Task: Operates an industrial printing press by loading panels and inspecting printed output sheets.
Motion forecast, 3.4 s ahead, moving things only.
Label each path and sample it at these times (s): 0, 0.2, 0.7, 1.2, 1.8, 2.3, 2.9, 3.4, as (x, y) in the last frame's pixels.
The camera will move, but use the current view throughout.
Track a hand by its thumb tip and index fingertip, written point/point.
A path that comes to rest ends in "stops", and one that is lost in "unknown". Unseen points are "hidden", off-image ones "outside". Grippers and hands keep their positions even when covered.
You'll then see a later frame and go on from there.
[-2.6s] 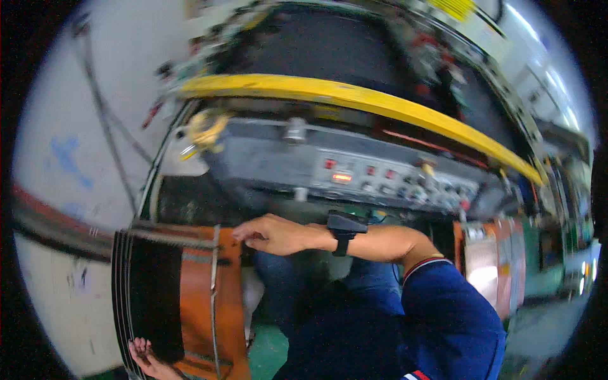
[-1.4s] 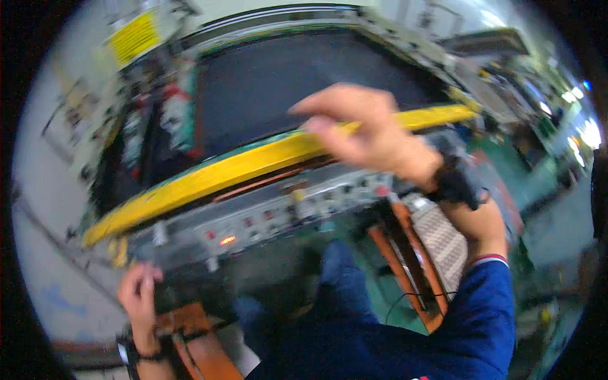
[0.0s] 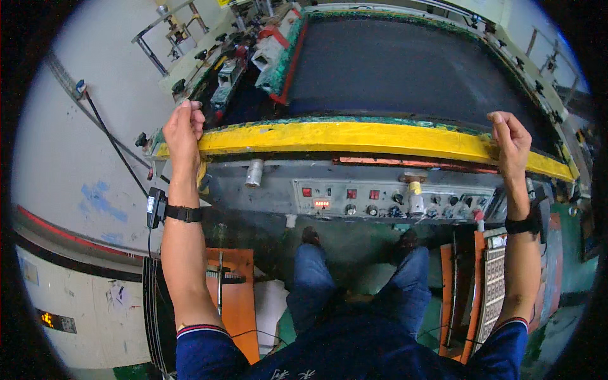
right hand: (495, 115)/(489, 116) (494, 115)/(489, 117) (493, 131)/(490, 125) (475, 167)/(478, 146) (472, 176)/(477, 150) stops

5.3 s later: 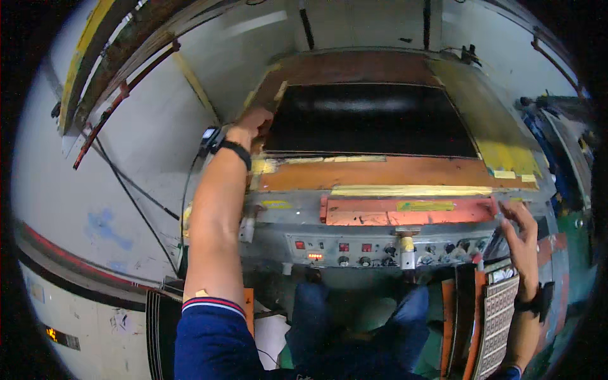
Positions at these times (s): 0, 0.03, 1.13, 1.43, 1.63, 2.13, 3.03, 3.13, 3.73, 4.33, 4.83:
circuit panel with glossy black coating: (367, 118) (369, 116) (398, 224) (375, 230) (358, 175) (376, 112) (371, 115) stops
left hand: (270, 114)/(271, 115) (271, 112)/(272, 113) (157, 226)/(159, 205) (149, 187)/(173, 170) (193, 151)/(208, 133) (274, 125)/(278, 111) (278, 127)/(284, 108) (279, 128)/(285, 109) (280, 128)/(282, 109) (266, 143)/(268, 126) (271, 145)/(271, 129)
right hand: (505, 222)/(505, 208) (504, 218)/(503, 205) (532, 252)/(548, 222) (558, 204)/(538, 165) (534, 145)/(511, 152) (494, 102)/(489, 103) (489, 104)/(484, 105) (488, 105)/(484, 105) (488, 105)/(484, 104) (485, 109)/(482, 105) (482, 108)/(479, 103)

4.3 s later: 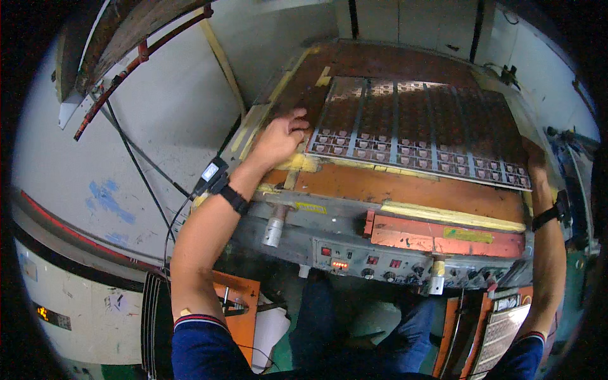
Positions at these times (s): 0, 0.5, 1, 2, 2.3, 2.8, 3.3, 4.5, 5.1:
circuit panel with glossy black coating: (418, 127) (420, 124) (417, 125) (453, 157) (466, 171) (466, 171) hidden hidden hidden
copper circuit panel with pale stripes: (502, 339) (502, 339) (502, 339) (502, 339) (502, 339) (502, 339) (502, 339) hidden (494, 293)
left hand: (300, 133)/(304, 114) (309, 138)/(310, 119) (310, 138)/(313, 121) (273, 283)/(271, 270) (282, 288)/(280, 279) (274, 280)/(272, 275) (301, 299)/(308, 289) (392, 309)/(404, 302) (374, 302)/(380, 275)
right hand: (523, 138)/(520, 133) (520, 136)/(517, 130) (521, 141)/(519, 132) (336, 351)/(332, 337) (335, 355)/(331, 341) (295, 341)/(291, 326) (339, 336)/(338, 323) unknown

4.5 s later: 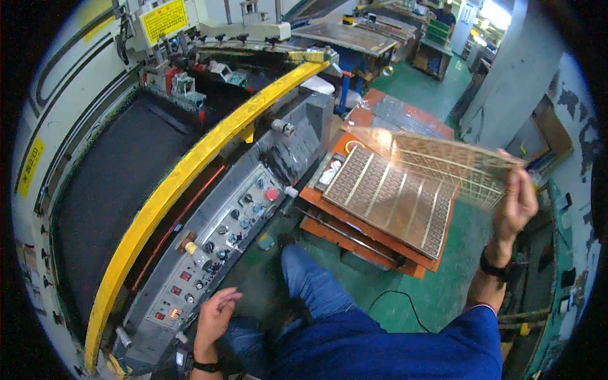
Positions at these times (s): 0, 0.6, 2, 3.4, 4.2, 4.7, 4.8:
copper circuit panel with pale stripes: (437, 163) (313, 181) (226, 287) (212, 297) stops
left hand: (231, 304)/(231, 290) (209, 316)/(198, 297) (175, 374)/(180, 372) outside/(176, 378) stops
right hand: (512, 172)/(508, 159) (424, 177)/(414, 179) (312, 227)/(306, 236) (299, 241)/(289, 235) (297, 239)/(290, 233) (304, 239)/(296, 233) (302, 240)/(296, 234)

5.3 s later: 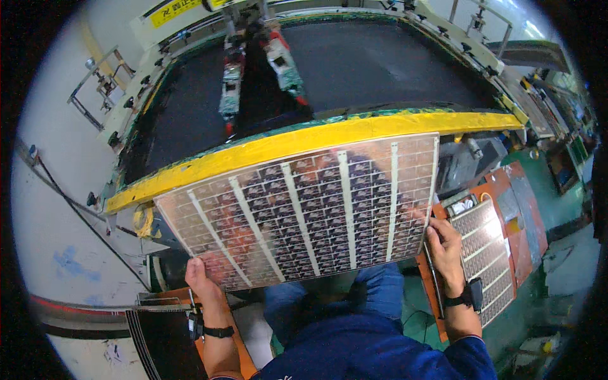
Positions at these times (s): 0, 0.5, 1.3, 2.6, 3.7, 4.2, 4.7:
copper circuit panel with pale stripes: (309, 217) (311, 226) (300, 233) (309, 230) (496, 125) hidden hidden
left hand: (197, 259)/(205, 259) (177, 270)/(186, 261) (189, 276)/(197, 269) (191, 276)/(204, 274) (183, 153)/(186, 150) (194, 111)/(195, 112) (185, 103)/(187, 105)
right hand: (431, 229)/(428, 219) (419, 255)/(419, 242) (427, 250)/(426, 238) (432, 249)/(430, 238) (561, 220)/(560, 210) unknown

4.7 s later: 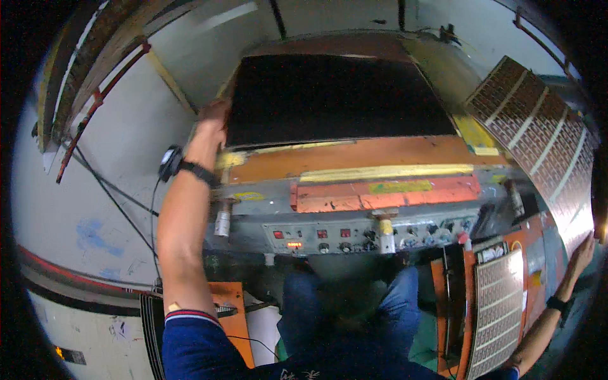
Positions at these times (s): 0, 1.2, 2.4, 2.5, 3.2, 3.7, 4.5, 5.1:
circuit panel with glossy black coating: (333, 99) (148, 209) (149, 210) (149, 210) (149, 209) (149, 210) (150, 209) (131, 226)
copper circuit panel with pale stripes: hidden (355, 100) (355, 100) (355, 101) (354, 101) (354, 102) (351, 100) (320, 109)
left hand: (227, 102)/(230, 104) (102, 292)/(102, 285) (103, 292)/(104, 285) (103, 292)/(104, 285) (104, 293)/(103, 285) (105, 293)/(105, 285) (106, 293)/(105, 285) (109, 301)/(109, 297)

